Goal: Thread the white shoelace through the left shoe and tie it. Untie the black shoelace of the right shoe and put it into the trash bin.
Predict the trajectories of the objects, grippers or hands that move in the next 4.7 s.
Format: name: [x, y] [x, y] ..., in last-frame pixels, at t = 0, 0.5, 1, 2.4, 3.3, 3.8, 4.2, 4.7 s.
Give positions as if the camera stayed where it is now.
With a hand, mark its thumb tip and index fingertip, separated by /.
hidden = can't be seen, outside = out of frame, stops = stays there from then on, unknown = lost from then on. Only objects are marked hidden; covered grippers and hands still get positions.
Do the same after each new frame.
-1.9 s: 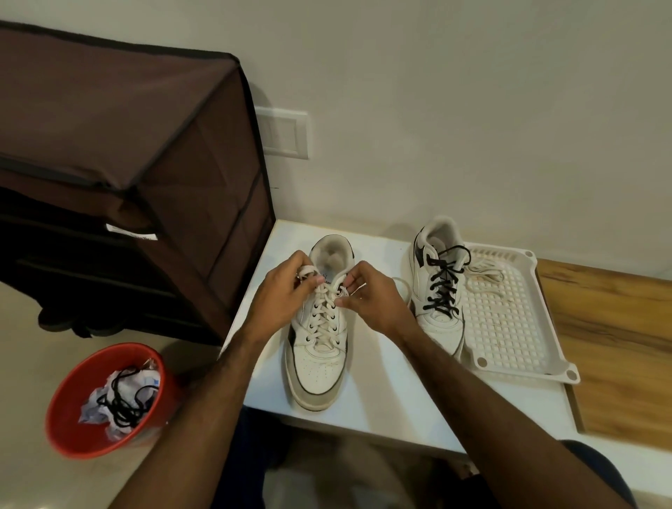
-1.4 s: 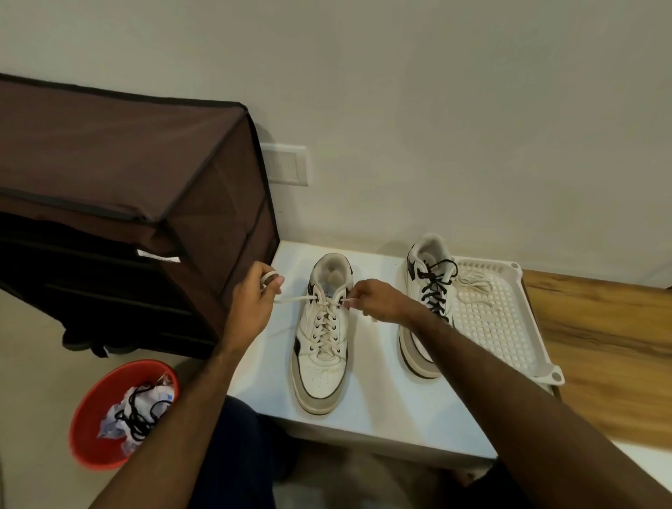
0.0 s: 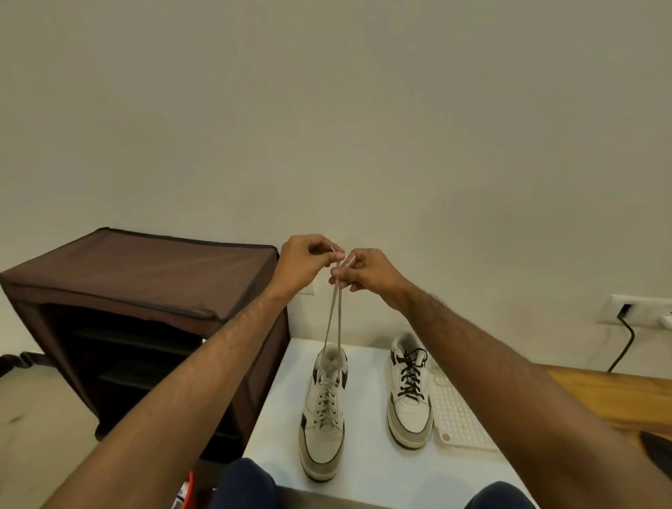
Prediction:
white sneaker: [323, 416] [323, 416] [323, 416] [326, 403] [306, 376] [324, 367] stops
white shoelace: [330, 376] [327, 373] [328, 376] [329, 384] [312, 364] stops
white sneaker: [410, 392] [410, 392] [410, 392] [410, 392] [410, 392] [407, 390] [400, 391] [356, 423]
left hand: [342, 256]/[341, 253] [333, 321]/[330, 326] [324, 318]/[324, 322] [326, 375]/[319, 358] [321, 401]/[299, 366] [372, 394]/[372, 374] [401, 404]/[394, 365] [349, 397]/[344, 379]
right hand: [331, 274]/[342, 274] [369, 276]/[363, 267] [324, 351]/[330, 353] [344, 361]/[332, 363] [317, 384]/[321, 362] [416, 378]/[425, 361] [405, 392]/[412, 375] [365, 411]/[374, 397]

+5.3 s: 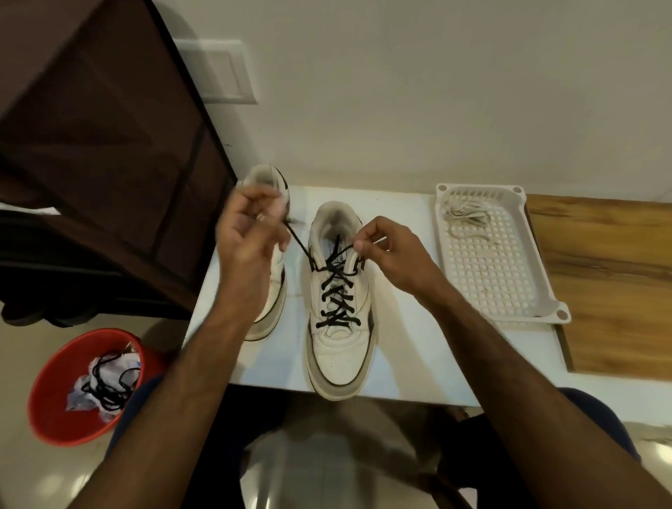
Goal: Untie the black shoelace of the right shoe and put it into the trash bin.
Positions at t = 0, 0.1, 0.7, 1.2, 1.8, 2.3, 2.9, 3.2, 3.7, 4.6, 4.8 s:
black shoelace: [336, 285] [336, 285] [338, 289] [339, 290] [338, 290] [337, 288] [336, 295] [334, 290] [332, 293] [339, 299] [336, 299]
left hand: [286, 212]/[286, 205] [241, 188]/[241, 182] [317, 247]/[313, 234] [335, 254]/[335, 253] [346, 260]/[341, 245] [232, 214]/[242, 218] [322, 246]/[308, 258] [305, 246]/[305, 253] [304, 245]/[307, 256] [329, 264]/[335, 263] [325, 255]/[328, 249]
right hand: [356, 244]/[357, 243] [365, 237]/[364, 237] [404, 245]/[400, 238] [354, 253]/[351, 254] [357, 252]/[349, 249] [360, 253]/[353, 246] [328, 255]/[327, 251] [369, 233]/[367, 251] [319, 257]/[319, 253] [394, 237]/[377, 232] [335, 259]/[331, 255]

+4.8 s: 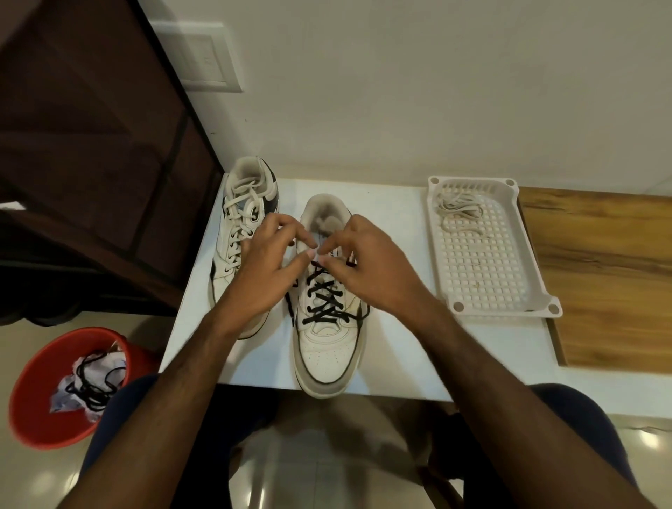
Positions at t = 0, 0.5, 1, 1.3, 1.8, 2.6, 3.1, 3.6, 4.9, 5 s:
black shoelace: [326, 295] [329, 292] [325, 297] [329, 290] [325, 294] [341, 302] [334, 295] stops
left hand: [314, 250]/[317, 244] [306, 247]/[312, 243] [305, 245]/[309, 232] [305, 245]/[310, 235] [306, 244]/[309, 232] [328, 269]/[335, 262] [289, 242]/[288, 242] [322, 248]/[331, 244] [337, 261]/[343, 243] [344, 261]/[344, 249]
right hand: [324, 254]/[320, 250] [365, 268]/[367, 272] [314, 263]/[313, 259] [381, 229]/[383, 249] [310, 258]/[310, 251] [365, 242]/[366, 240] [362, 246]/[354, 239] [363, 247]/[353, 238] [356, 244]/[351, 238] [355, 244]/[350, 239]

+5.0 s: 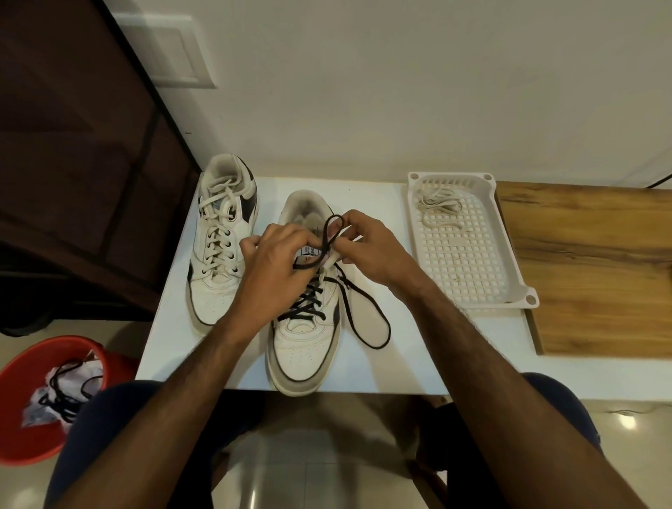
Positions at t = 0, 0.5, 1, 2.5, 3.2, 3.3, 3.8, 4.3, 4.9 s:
white sneaker: [304, 296] [304, 295] [303, 295] [303, 277] [304, 278] [305, 277] [321, 277] stops
black shoelace: [315, 293] [303, 291] [302, 298] [294, 275] [294, 276] [289, 275] [312, 286] [318, 282] [321, 280]
left hand: [323, 258]/[322, 246] [198, 205]/[197, 202] [296, 249]/[291, 227] [222, 209]/[231, 207] [264, 217]/[268, 221] [199, 202]/[208, 208] [300, 236]/[288, 212] [296, 239]/[304, 232] [294, 240]/[304, 231]
right hand: [334, 242]/[329, 236] [337, 241]/[327, 235] [300, 250]/[315, 241] [321, 237]/[326, 221] [321, 237]/[325, 222] [323, 238]/[326, 222] [316, 251]/[315, 245] [360, 259]/[364, 256] [359, 233]/[359, 233]

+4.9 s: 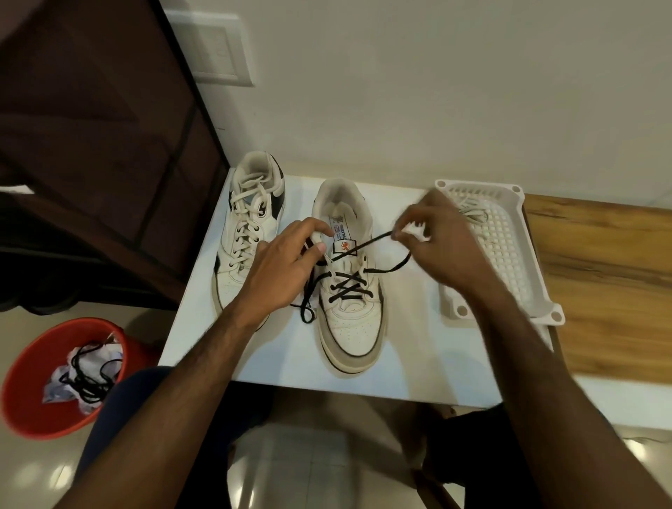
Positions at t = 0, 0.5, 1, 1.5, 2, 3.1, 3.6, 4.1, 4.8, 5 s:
white sneaker: [346, 278] [345, 277] [347, 277] [346, 277] [348, 276] [339, 261] stops
black shoelace: [348, 280] [336, 286] [351, 279] [348, 283] [352, 286] [336, 270] [353, 267] [353, 266] [357, 266] [363, 267]
left hand: [323, 239]/[333, 231] [323, 238]/[334, 229] [323, 237]/[333, 231] [323, 239]/[333, 231] [341, 262]/[340, 254] [322, 242]/[322, 221] stops
right hand: [387, 236]/[387, 236] [339, 265]/[335, 260] [409, 251]/[405, 240] [371, 246]/[371, 246] [364, 248]/[380, 252] [340, 248]/[338, 240] [402, 239]/[397, 234] [388, 225]/[388, 229] [393, 227]/[399, 232] [423, 240]/[428, 246]

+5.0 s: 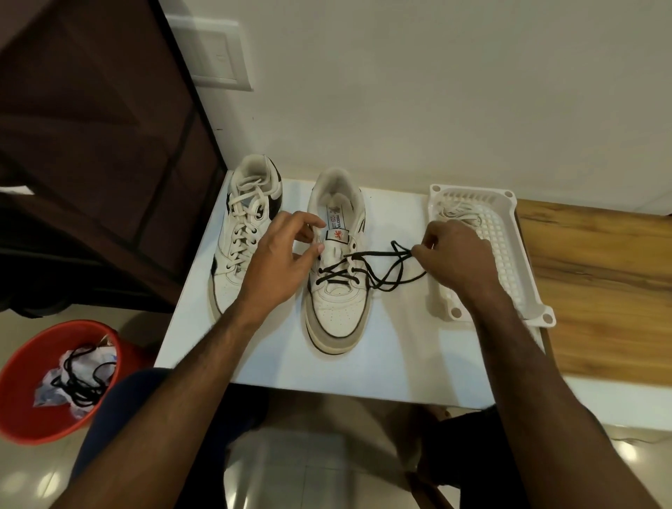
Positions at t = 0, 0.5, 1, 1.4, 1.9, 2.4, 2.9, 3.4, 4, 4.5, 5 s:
black shoelace: [360, 270] [347, 272] [352, 271] [355, 274] [355, 271] [336, 268] [343, 272] [335, 273] [347, 276] [335, 269] [347, 272]
left hand: [320, 245]/[323, 227] [342, 261]/[337, 251] [328, 249]/[324, 231] [342, 253]/[334, 250] [337, 248]/[339, 227] [269, 203]/[279, 213] [336, 245]/[329, 245] [292, 213]/[287, 233] [341, 257]/[329, 254] [313, 244]/[315, 247] [338, 248]/[333, 250]
right hand: [419, 244]/[424, 249] [356, 253]/[338, 237] [369, 248]/[349, 249] [378, 246]/[352, 243] [375, 249]/[351, 244] [375, 249]/[349, 245] [372, 249]/[348, 246] [364, 247]/[345, 246] [346, 260]/[348, 258] [369, 256]/[373, 240] [361, 258]/[367, 242]

